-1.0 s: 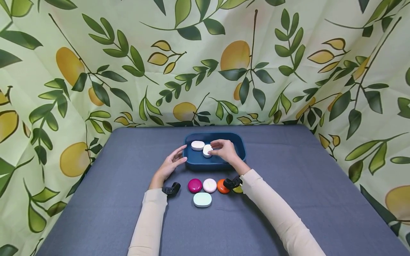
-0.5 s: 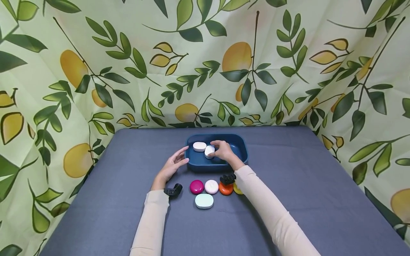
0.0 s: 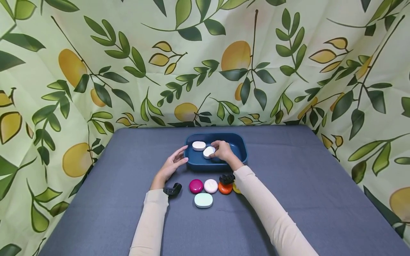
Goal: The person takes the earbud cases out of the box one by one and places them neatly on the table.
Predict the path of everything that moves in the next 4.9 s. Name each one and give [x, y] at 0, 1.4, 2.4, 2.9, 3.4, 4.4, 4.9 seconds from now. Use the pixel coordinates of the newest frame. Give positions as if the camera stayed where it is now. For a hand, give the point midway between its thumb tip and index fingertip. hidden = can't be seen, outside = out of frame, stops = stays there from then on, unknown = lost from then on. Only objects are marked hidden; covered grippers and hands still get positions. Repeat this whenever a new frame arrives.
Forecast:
white oval earbud case: [209, 152] [209, 149] [213, 159] [218, 172] [220, 187] [222, 200] [222, 201]
right hand: [212, 152] [213, 151] [218, 162] [223, 176] [225, 191] [227, 204] [228, 202]

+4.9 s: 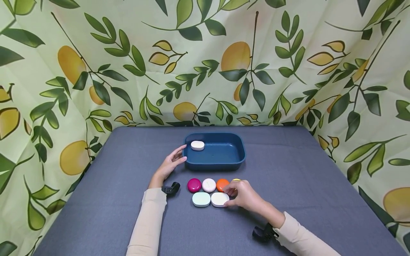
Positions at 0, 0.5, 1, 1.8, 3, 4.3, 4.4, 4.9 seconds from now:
pale pink oval earbud case: [198, 146] [198, 146] [198, 146] [198, 145] [197, 148] [210, 145] [211, 147] [219, 161]
right hand: [226, 201] [218, 178] [207, 159] [203, 145] [199, 148] [214, 146] [216, 149] [223, 163]

